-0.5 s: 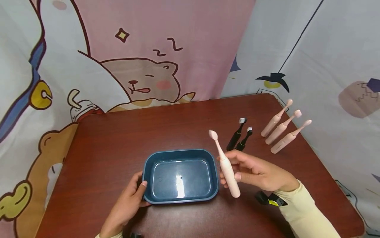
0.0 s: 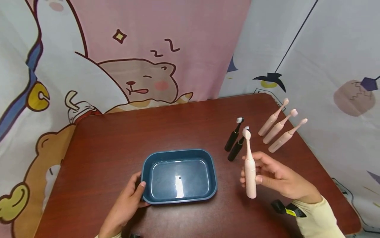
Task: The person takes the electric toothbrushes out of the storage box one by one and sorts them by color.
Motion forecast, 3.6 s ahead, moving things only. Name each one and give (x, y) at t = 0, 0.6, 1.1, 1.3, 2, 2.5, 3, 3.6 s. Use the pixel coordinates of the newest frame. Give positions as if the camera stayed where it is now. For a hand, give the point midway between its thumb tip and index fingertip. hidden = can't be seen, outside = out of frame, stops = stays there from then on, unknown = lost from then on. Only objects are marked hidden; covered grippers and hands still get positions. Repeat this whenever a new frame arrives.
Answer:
pale pink electric toothbrush: (250, 166) (277, 165) (287, 158) (293, 156) (299, 151) (296, 150) (295, 148) (295, 148)
right hand: (256, 170) (279, 170) (289, 162) (293, 159) (299, 152) (297, 151) (296, 149) (294, 149)

